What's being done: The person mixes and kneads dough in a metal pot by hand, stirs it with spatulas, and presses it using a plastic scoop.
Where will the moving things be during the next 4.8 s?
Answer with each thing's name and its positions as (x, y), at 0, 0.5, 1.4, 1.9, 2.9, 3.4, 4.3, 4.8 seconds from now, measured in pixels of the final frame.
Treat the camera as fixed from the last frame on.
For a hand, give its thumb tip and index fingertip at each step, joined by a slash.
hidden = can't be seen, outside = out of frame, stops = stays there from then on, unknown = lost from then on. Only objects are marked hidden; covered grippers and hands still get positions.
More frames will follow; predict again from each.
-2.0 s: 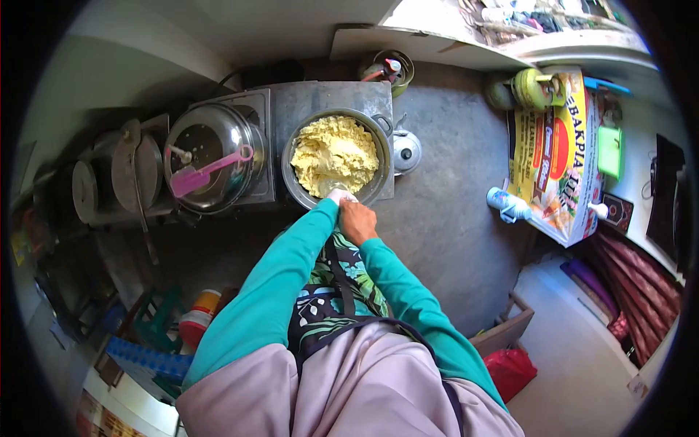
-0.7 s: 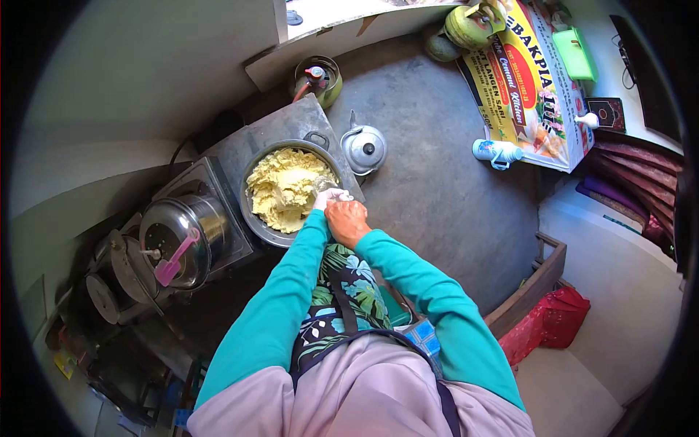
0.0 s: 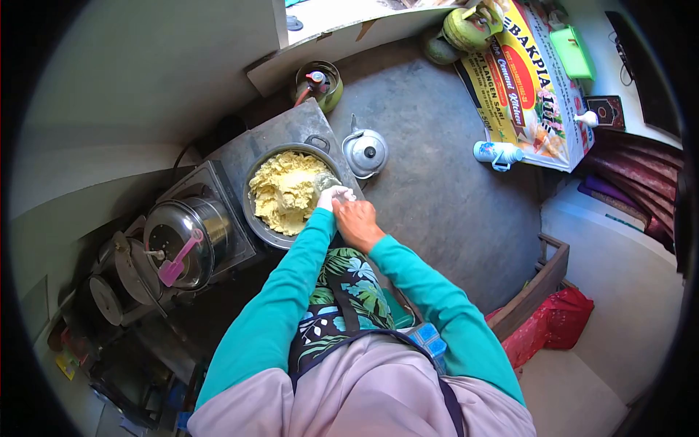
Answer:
clear bottle-shaped masher: (327, 187) (325, 190) (322, 178) (312, 168) (304, 171) (285, 167) (303, 183) (308, 205)
left hand: (343, 187)/(347, 191) (340, 212)/(340, 217) (346, 188)/(348, 191) (340, 182)/(341, 186) (333, 170)/(337, 173) (310, 158)/(318, 162) (325, 174)/(332, 178) (326, 194)/(334, 192)
right hand: (342, 215)/(340, 207) (334, 237)/(336, 212) (348, 209)/(340, 192) (339, 203)/(330, 185) (338, 189)/(328, 179) (301, 171)/(304, 171) (312, 190)/(316, 190) (333, 218)/(329, 213)

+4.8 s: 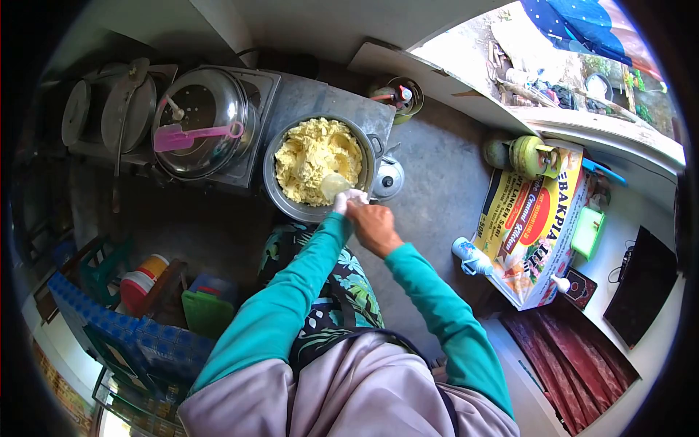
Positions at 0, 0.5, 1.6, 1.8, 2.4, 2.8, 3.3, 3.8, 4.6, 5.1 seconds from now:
clear bottle-shaped masher: (336, 188) (336, 189) (319, 184) (325, 187) (321, 191) (304, 190) (307, 200) (302, 173) (289, 167) (301, 180)
left hand: (352, 190)/(360, 194) (363, 192)/(367, 198) (347, 192)/(347, 200) (352, 207)/(348, 212) (348, 215)/(345, 217) (320, 194)/(327, 200) (337, 201)/(348, 210) (329, 187)/(328, 193) (314, 168)/(318, 174) (316, 184)/(332, 190)
right hand: (357, 216)/(355, 210) (359, 221)/(356, 208) (335, 208)/(335, 204) (346, 223)/(344, 208) (334, 233)/(334, 213) (311, 216)/(312, 208) (349, 241)/(332, 219) (314, 217)/(314, 193) (305, 182)/(302, 176) (318, 206)/(318, 199)

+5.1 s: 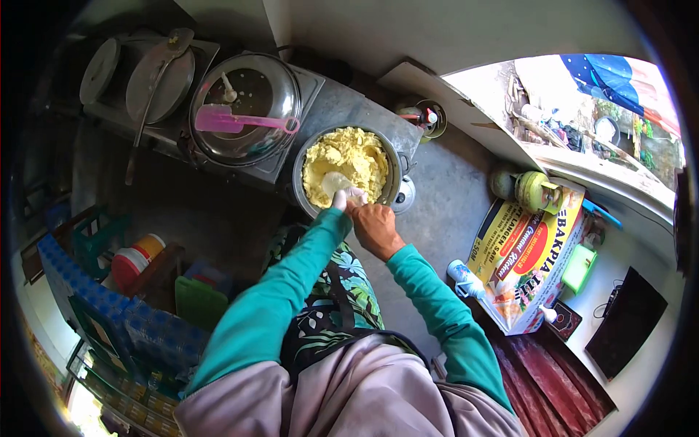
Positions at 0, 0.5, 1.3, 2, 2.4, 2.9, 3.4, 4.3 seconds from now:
clear bottle-shaped masher: (337, 186) (339, 192) (355, 194) (359, 183) (363, 166) (363, 176) (350, 163) (340, 165)
left hand: (348, 192)/(362, 200) (358, 209)/(358, 219) (379, 202)/(381, 209) (364, 210)/(359, 211) (374, 169)/(380, 177) (379, 193)/(381, 198) (365, 185)/(366, 190) (359, 183)/(357, 190)
right hand: (356, 215)/(356, 208) (353, 235)/(352, 217) (384, 231)/(380, 220) (360, 227)/(372, 206) (379, 189)/(379, 187) (384, 215)/(380, 200) (361, 206)/(361, 184) (344, 218)/(348, 193)

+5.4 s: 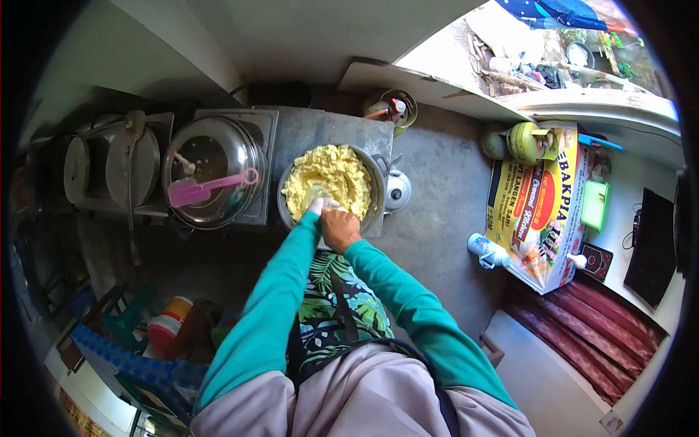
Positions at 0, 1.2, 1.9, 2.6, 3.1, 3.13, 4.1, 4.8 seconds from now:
clear bottle-shaped masher: (317, 196) (335, 225) (327, 226) (306, 232) (315, 235) (316, 235) (332, 238) (326, 239)
long metal spatula with wooden handle: (129, 188) (129, 188) (129, 188) (138, 186) (119, 260) (127, 263) (403, 199) (367, 153)
left hand: (336, 195)/(345, 202) (347, 226)/(354, 225) (328, 241)/(340, 243) (297, 260)/(306, 264) (305, 262)/(311, 266) (307, 261)/(313, 265) (335, 253)/(339, 255) (327, 253)/(328, 255)
right hand: (330, 221)/(329, 214) (358, 251)/(358, 247) (235, 317)/(218, 296) (124, 217)/(132, 220) (133, 307)/(143, 308) (145, 312)/(157, 313) (418, 219)/(417, 204) (362, 159)/(362, 157)

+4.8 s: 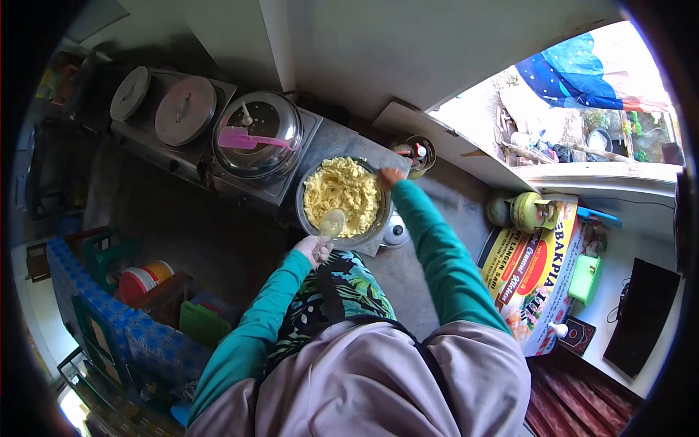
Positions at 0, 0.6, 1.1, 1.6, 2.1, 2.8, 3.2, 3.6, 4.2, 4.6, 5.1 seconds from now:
long metal spatula with wooden handle: (384, 175) (378, 220) (383, 207) (377, 202) (372, 192) (369, 162) (350, 196) (367, 220) (361, 177) (387, 193) (341, 170)
left hand: (328, 239)/(328, 241) (325, 243)/(326, 247) (321, 241)/(323, 244) (316, 240)/(318, 245) (314, 239)/(316, 245) (317, 241)/(319, 245) stops
right hand: (379, 176)/(380, 175) (378, 241)/(382, 227) (380, 205)/(385, 195) (372, 203)/(376, 191) (367, 194)/(367, 187) (343, 165)/(347, 165) (349, 202)/(347, 186) (369, 227)/(363, 211) (338, 182)/(318, 182) (383, 193)/(374, 184) (315, 182)/(317, 182)

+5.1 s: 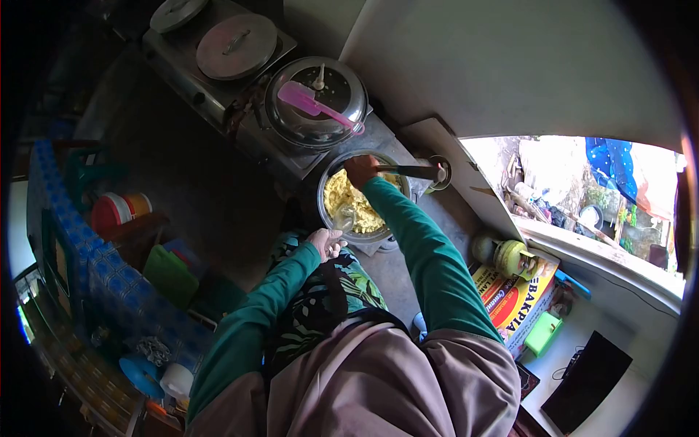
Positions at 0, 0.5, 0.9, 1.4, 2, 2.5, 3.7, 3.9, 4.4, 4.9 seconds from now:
clear bottle-shaped masher: (343, 221) (346, 227) (348, 225) (348, 219) (345, 211) (347, 212) (350, 214) (351, 217) (352, 222) (372, 226)
long metal spatula with wooden handle: (380, 168) (399, 221) (428, 195) (380, 239) (386, 236) (377, 244) (395, 209) (405, 207) (379, 226) (388, 234)
left hand: (340, 232)/(340, 234) (344, 240)/(346, 241) (339, 237)/(342, 238) (337, 218)/(338, 227) (334, 206)/(332, 213) (337, 206)/(337, 213) (340, 214)/(339, 221) (341, 222)/(342, 228) (344, 233)/(345, 235) (362, 240)/(360, 243)
right hand: (351, 170)/(352, 170) (382, 210)/(380, 199) (407, 185)/(401, 178) (376, 235)/(382, 230) (385, 230)/(385, 228) (374, 242)/(382, 240) (392, 206)/(393, 196) (403, 203)/(405, 197) (378, 225)/(378, 220) (387, 232)/(384, 223)

